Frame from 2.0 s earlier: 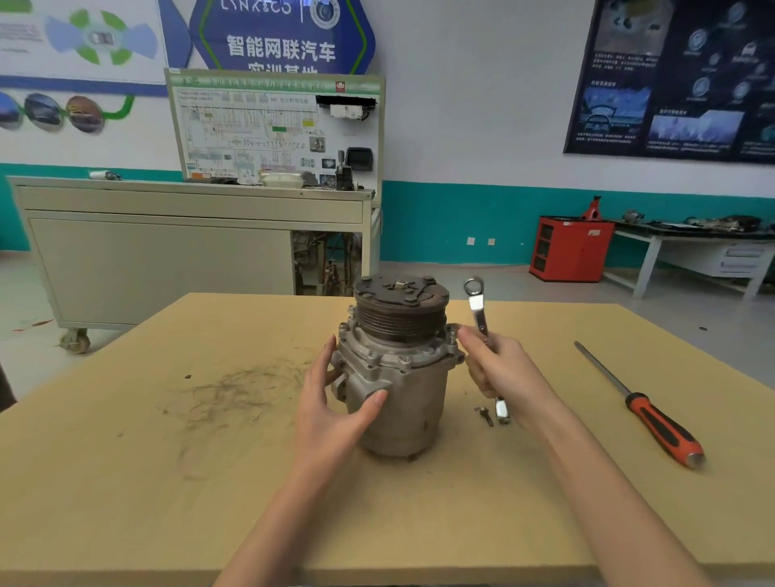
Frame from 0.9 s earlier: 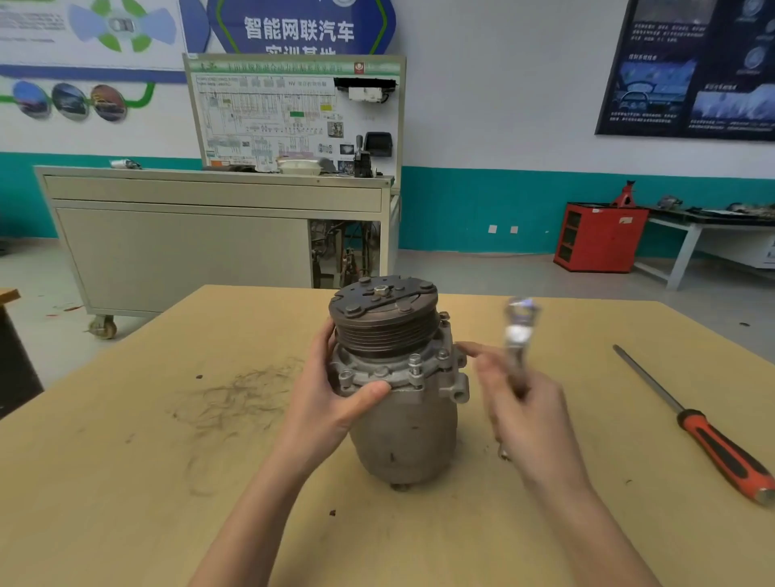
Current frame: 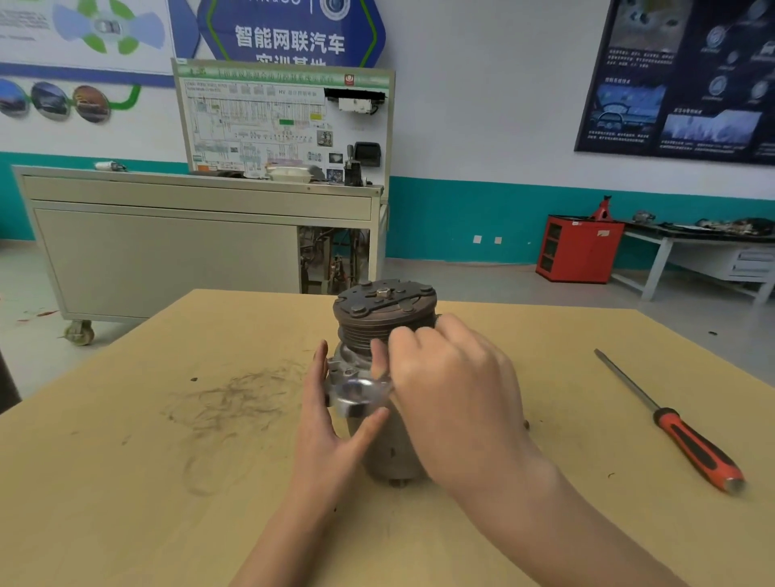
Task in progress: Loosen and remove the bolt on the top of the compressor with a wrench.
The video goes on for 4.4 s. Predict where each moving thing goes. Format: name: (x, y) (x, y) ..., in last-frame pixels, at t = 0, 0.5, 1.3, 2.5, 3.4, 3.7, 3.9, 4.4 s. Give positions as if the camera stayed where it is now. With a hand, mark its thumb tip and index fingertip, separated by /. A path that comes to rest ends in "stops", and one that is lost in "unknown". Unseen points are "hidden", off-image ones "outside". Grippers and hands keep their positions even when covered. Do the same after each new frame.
silver offset ring wrench: (378, 385) (408, 440) (516, 285) (491, 315) (339, 389) (523, 347) (485, 315) (435, 317)
right hand: (390, 342)/(406, 366) (397, 362)/(404, 395) (476, 286)/(454, 296) (489, 297)/(469, 313) (387, 354)/(377, 363) (484, 320)/(458, 335) (475, 303)/(457, 316) (402, 331)/(426, 336)

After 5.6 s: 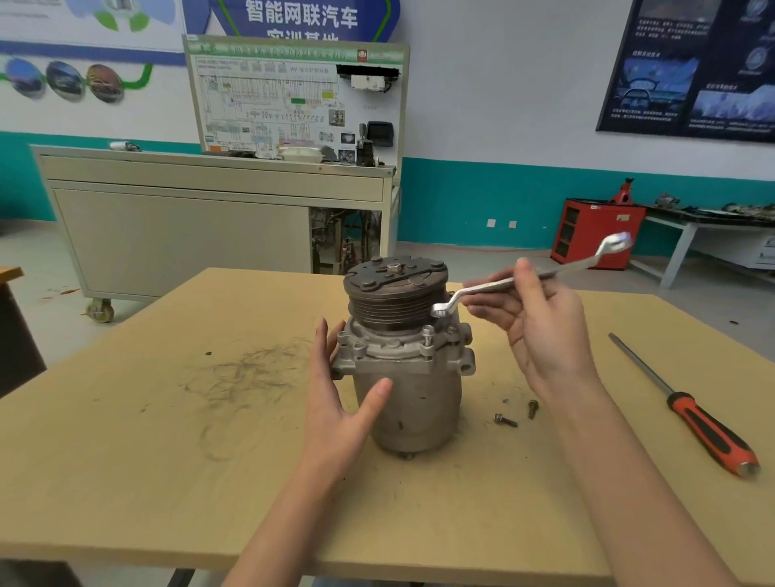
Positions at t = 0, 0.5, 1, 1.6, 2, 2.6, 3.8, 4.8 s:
silver offset ring wrench: (523, 280) (387, 301) (522, 328) (516, 297) (348, 337) (488, 292) (532, 315) (446, 310)
right hand: (511, 260)/(481, 280) (393, 308)/(414, 318) (471, 305)/(457, 330) (458, 294)/(447, 297) (379, 317)/(394, 321) (482, 278)/(465, 290) (470, 296)/(448, 311) (416, 326)/(420, 323)

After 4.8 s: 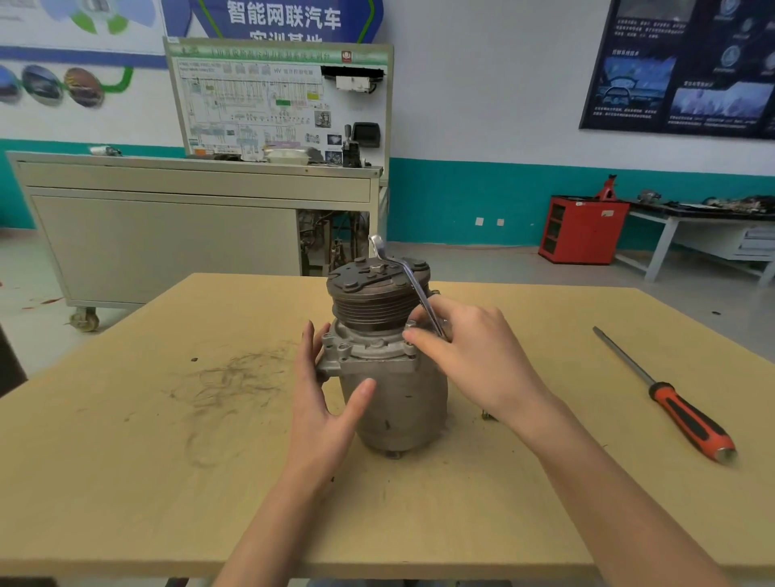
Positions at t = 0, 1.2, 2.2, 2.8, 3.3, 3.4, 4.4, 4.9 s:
silver offset ring wrench: (429, 309) (523, 381) (552, 324) (439, 336) (375, 371) (422, 369) (369, 289) (440, 308)
short hex bolt: (411, 330) (513, 406) (500, 423) stops
left hand: (368, 376)/(308, 316) (373, 377)/(310, 316) (416, 396)/(327, 308) (413, 396)/(324, 310) (415, 396)/(329, 312) (416, 396)/(326, 312) (410, 393)/(328, 313) unknown
right hand: (399, 326)/(404, 322) (509, 395)/(509, 403) (549, 314)/(514, 317) (422, 329)/(414, 312) (393, 336)/(394, 334) (407, 339)/(407, 331) (376, 305)/(384, 305) unknown

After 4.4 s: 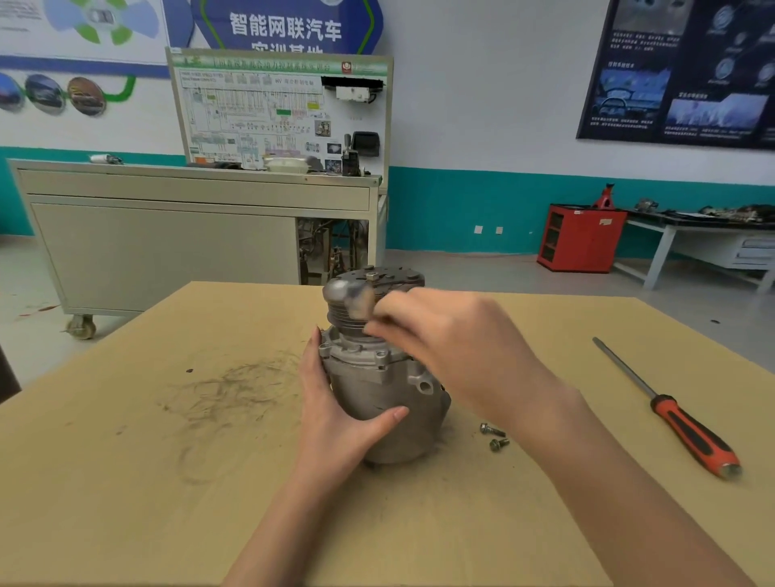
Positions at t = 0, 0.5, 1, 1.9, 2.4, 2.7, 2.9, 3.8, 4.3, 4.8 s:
silver offset ring wrench: (366, 303) (437, 322) (509, 341) (406, 301) (320, 364) (439, 327) (509, 305) (382, 287) (437, 297) (483, 304)

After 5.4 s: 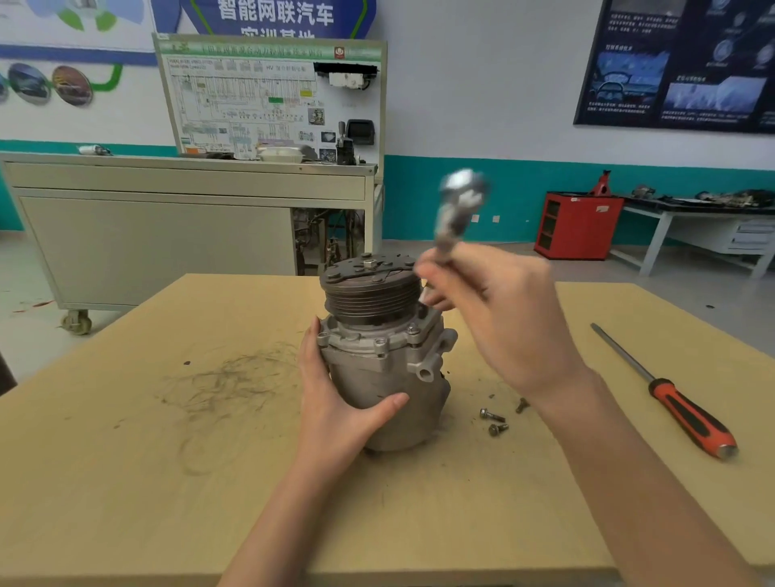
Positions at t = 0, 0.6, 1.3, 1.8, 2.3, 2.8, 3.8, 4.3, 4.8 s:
metal compressor with pulley: (383, 353) (367, 346) (384, 353) (382, 356) (374, 305) (383, 353) (365, 354) (374, 354) (382, 354)
silver offset ring wrench: (443, 248) (331, 345) (469, 282) (391, 265) (320, 352) (468, 284) (334, 325) (310, 328) (465, 319)
left hand: (408, 396)/(320, 313) (413, 387)/(338, 321) (409, 397)/(320, 314) (407, 397)/(320, 315) (404, 376)/(339, 324) (407, 396)/(321, 314) (409, 392)/(319, 317) unknown
right hand: (421, 262)/(415, 266) (377, 322)/(372, 329) (468, 271)/(451, 283) (385, 286)/(404, 289) (381, 326)/(368, 339) (467, 275)/(453, 285) (367, 319)/(374, 317) (358, 311)/(348, 321) (416, 303)/(402, 319)

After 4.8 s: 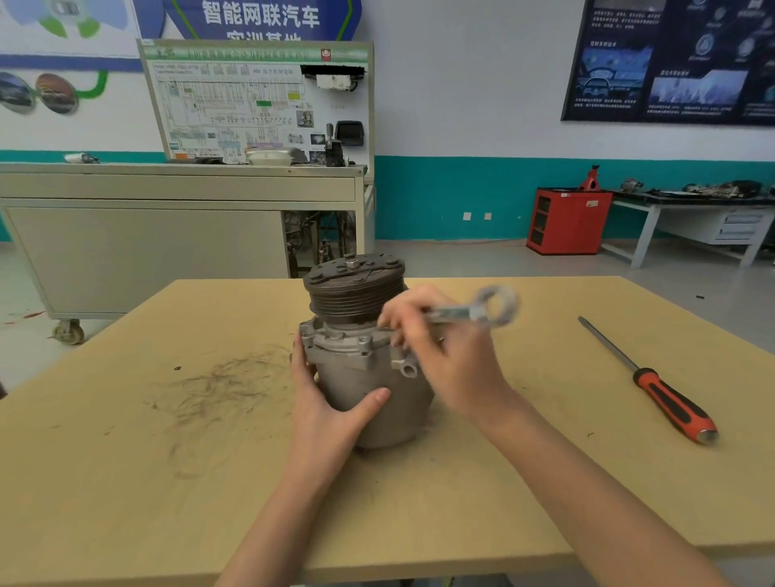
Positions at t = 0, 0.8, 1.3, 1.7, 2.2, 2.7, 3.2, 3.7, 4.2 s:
silver offset ring wrench: (442, 315) (449, 287) (459, 291) (474, 281) (496, 293) (491, 284) (476, 292) (478, 290) (481, 313)
right hand: (393, 300)/(381, 317) (413, 287)/(405, 290) (457, 278)/(438, 291) (473, 264)/(441, 283) (472, 276)/(449, 294) (489, 269)/(459, 283) (466, 272)/(449, 290) (476, 268)/(452, 282) (465, 289)/(451, 297)

